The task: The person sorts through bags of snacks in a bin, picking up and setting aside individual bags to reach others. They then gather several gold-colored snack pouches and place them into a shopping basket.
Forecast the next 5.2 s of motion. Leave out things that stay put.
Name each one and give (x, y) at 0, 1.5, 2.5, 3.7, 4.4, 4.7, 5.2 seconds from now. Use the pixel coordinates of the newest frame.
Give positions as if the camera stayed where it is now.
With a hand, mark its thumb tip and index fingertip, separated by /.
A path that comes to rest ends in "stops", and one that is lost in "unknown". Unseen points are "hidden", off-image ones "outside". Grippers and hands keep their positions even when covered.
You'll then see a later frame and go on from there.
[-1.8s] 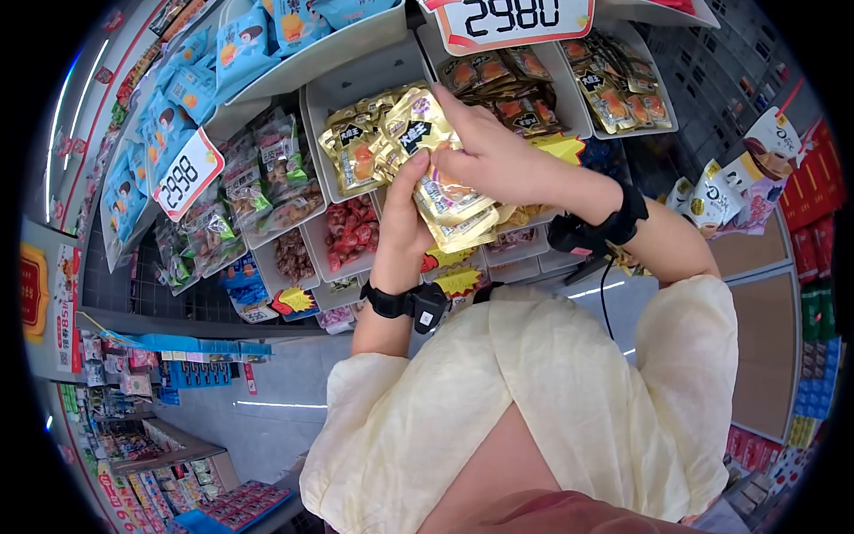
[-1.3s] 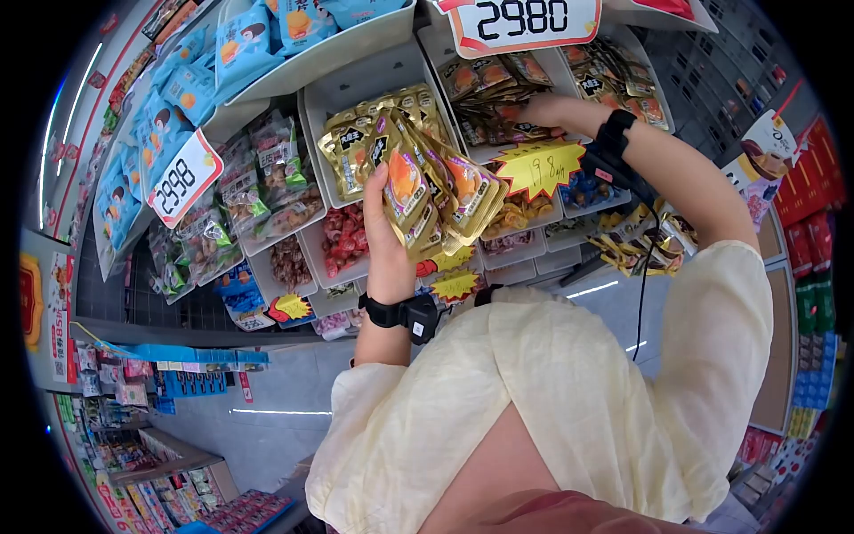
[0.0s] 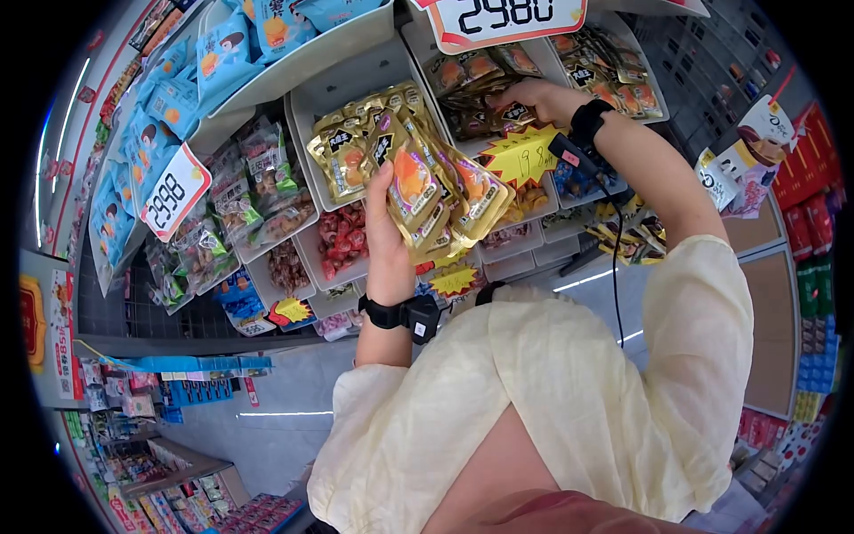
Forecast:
stack of gold snack pouches: (435, 184) (434, 185) (433, 197) (434, 191) (454, 116) (488, 86) (496, 96)
gold snack pouch: hidden (508, 82) (485, 100) (468, 90) hidden hidden hidden
left hand: (384, 163)/(410, 149) (382, 162)/(404, 146) (379, 171)/(402, 155) (387, 170)/(410, 152) (444, 94)/(422, 76) (493, 85)/(448, 63) (484, 81)/(463, 50)
right hand: (507, 118)/(493, 104) (512, 81)/(520, 42) (493, 78)/(495, 75) (487, 144)/(475, 126) (468, 134)/(466, 88) (494, 109)/(501, 68) (496, 96)/(510, 72)

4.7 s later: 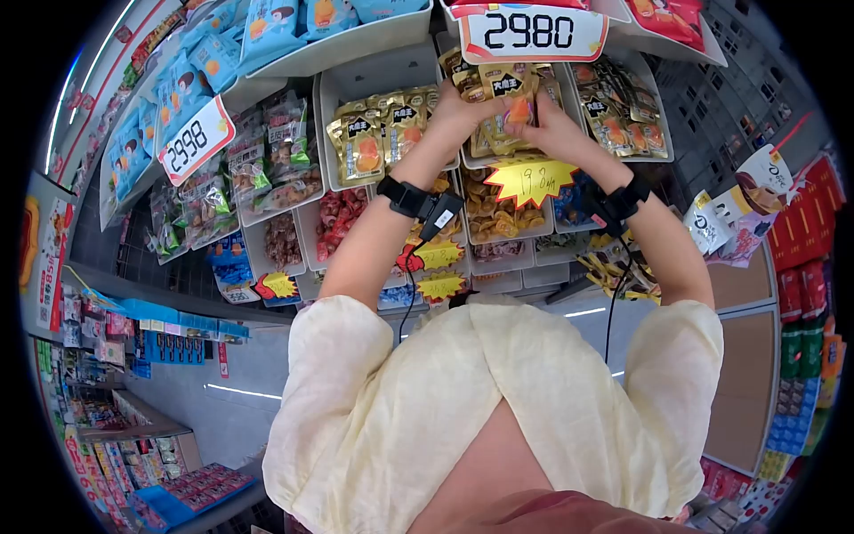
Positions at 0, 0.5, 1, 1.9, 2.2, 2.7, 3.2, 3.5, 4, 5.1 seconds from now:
stack of gold snack pouches: (504, 101) (513, 112) (519, 99) (501, 103) (491, 102) (500, 112) (496, 111) (499, 113) (535, 110) (520, 114)
gold snack pouch: hidden hidden hidden (539, 76) (555, 75) (543, 109) (547, 116) (547, 116) hidden hidden
left hand: (508, 101)/(472, 74) (502, 96)/(488, 64) (487, 95)/(493, 65) (494, 92)/(479, 71) (488, 93)/(477, 73) (498, 108)/(492, 83) (499, 113)/(494, 90) (510, 115)/(505, 93) (524, 107)/(511, 83) (497, 150)/(508, 103)
right hand: (506, 124)/(520, 87) (511, 112)/(528, 93) (510, 104)/(522, 73) (547, 96)/(539, 74) (580, 73)/(578, 54) (566, 115)/(576, 98) (560, 172)/(585, 155) (562, 146)/(580, 132) (537, 115)/(556, 68) (533, 104)/(541, 78)

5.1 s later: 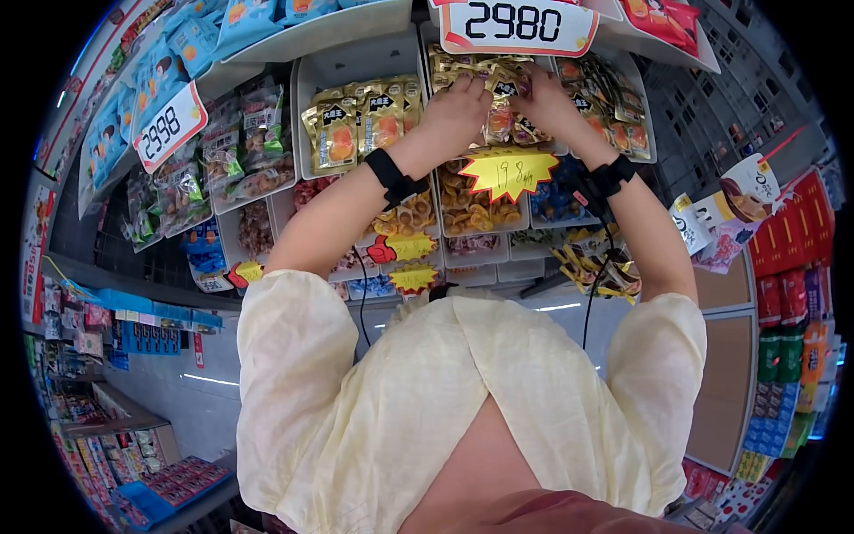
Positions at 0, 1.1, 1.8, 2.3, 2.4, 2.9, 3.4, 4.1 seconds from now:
left hand: (475, 143)/(488, 95) (469, 142)/(490, 83) (471, 131)/(479, 70) (460, 132)/(466, 70) (461, 130)/(466, 71) (479, 93)/(483, 59) (463, 119)/(485, 87) (516, 70)/(515, 50)
right hand: (514, 97)/(524, 72) (501, 75)/(494, 63) (483, 47)/(481, 43) (519, 121)/(513, 74) (513, 121)/(509, 76) (491, 95)/(498, 93) (516, 125)/(520, 104) (513, 145)/(520, 138)

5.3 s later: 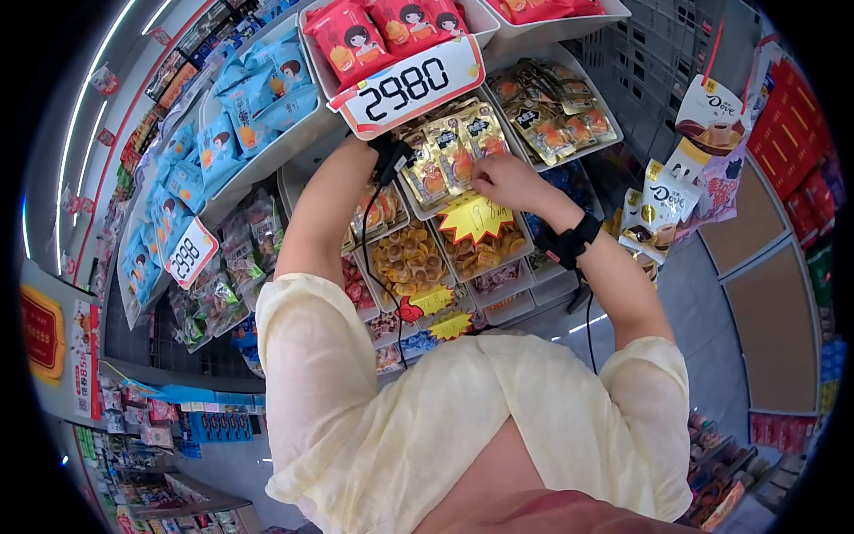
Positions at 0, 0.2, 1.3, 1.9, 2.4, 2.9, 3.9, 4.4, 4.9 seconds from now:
pair of gold snack pouches: hidden hidden hidden hidden hidden hidden hidden (533, 75) (512, 74)
left hand: (436, 108)/(430, 91) (427, 111)/(420, 94) (444, 101)/(442, 81) (434, 144)/(426, 111) (528, 174)/(534, 147) (542, 183)/(549, 150) (571, 174)/(576, 143) (568, 160)/(593, 140) (566, 164)/(590, 141)
right hand: (475, 183)/(480, 180) (477, 181)/(480, 179) (476, 181)/(481, 179) (476, 181)/(476, 172) (584, 104)/(568, 73) (564, 130)/(558, 126) (586, 119)/(580, 101) (539, 83)/(551, 83) (532, 83)/(526, 60)

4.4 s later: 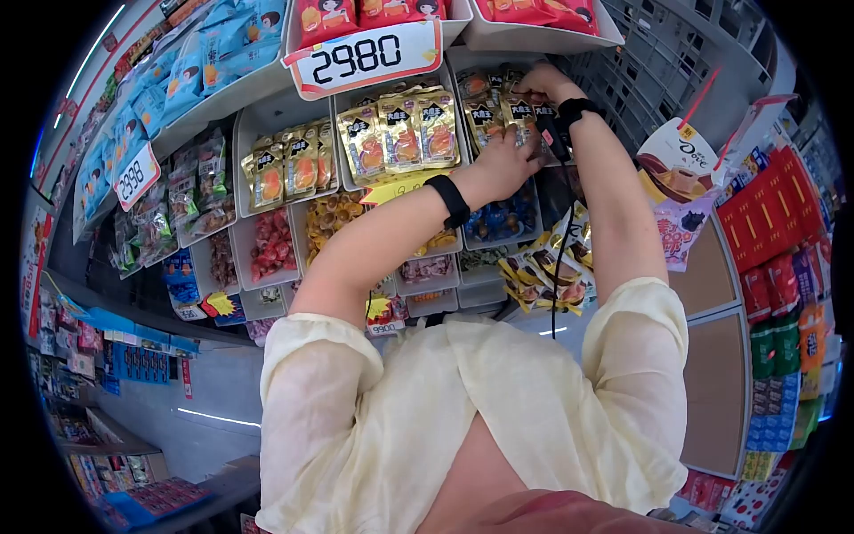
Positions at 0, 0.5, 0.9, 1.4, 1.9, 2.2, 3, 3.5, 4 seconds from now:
pair of gold snack pouches: (510, 80) (490, 74) (494, 75) (493, 102) (491, 108) (504, 109) (514, 106) (514, 114) (518, 118)
left hand: (516, 169)/(547, 156) (512, 172)/(544, 156) (511, 181)/(543, 157) (512, 184)/(533, 161) (485, 156)/(499, 128) (489, 134)/(508, 103) (507, 127)/(515, 121) (510, 147)/(502, 125) (496, 146)/(496, 127)
right hand: (513, 89)/(526, 93) (506, 87)/(510, 65) (506, 81)/(503, 56) (508, 87)/(513, 73) (517, 135)/(532, 102) (528, 140)/(536, 102) (529, 134)/(545, 127) (528, 132)/(548, 132) (520, 134)/(538, 134)

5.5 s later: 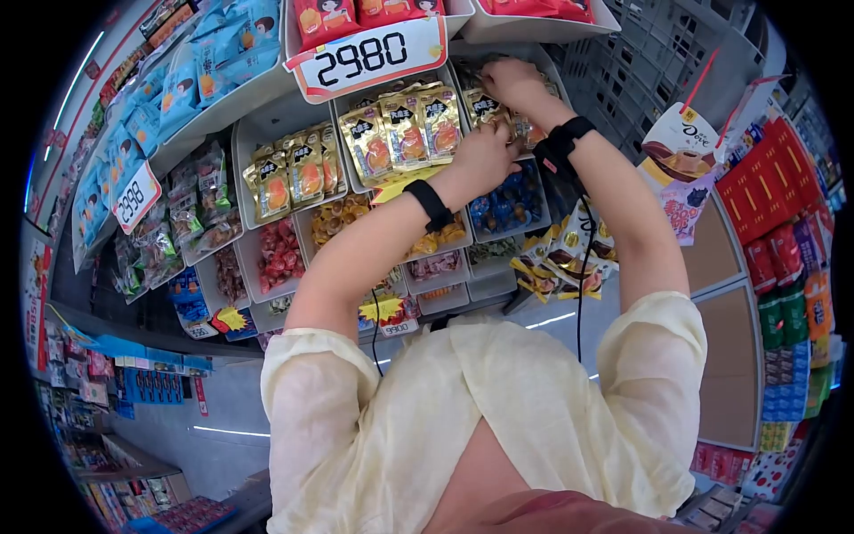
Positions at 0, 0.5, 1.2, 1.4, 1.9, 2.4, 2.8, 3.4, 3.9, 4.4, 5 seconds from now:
gold snack pouch: (488, 80) (520, 103) (514, 120) (509, 107) (511, 109) (511, 109) (511, 109) hidden hidden hidden hidden
gold snack pouch: hidden hidden hidden hidden (513, 68) (514, 53) (545, 109) hidden hidden hidden hidden
gold snack pouch: hidden hidden hidden hidden hidden hidden hidden (481, 77) (481, 67) (518, 107) (520, 117)
left hand: (505, 159)/(520, 141) (501, 170)/(506, 128) (495, 176)/(501, 140) (508, 171)/(517, 133) (501, 181)/(522, 144) (498, 176)/(522, 143) (517, 165)/(530, 132) (520, 184)/(532, 160) (526, 184)/(536, 154) (507, 174)/(504, 136) (504, 174)/(511, 132)
right hand: (484, 83)/(491, 78) (522, 146)/(520, 144) (540, 124)/(542, 123) (535, 130)/(537, 138) (518, 78)/(523, 72) (547, 63)/(550, 55) (553, 131)/(566, 135) (473, 76)/(497, 76) (468, 58)/(483, 53) (522, 112)/(527, 117) (529, 126)/(539, 124)

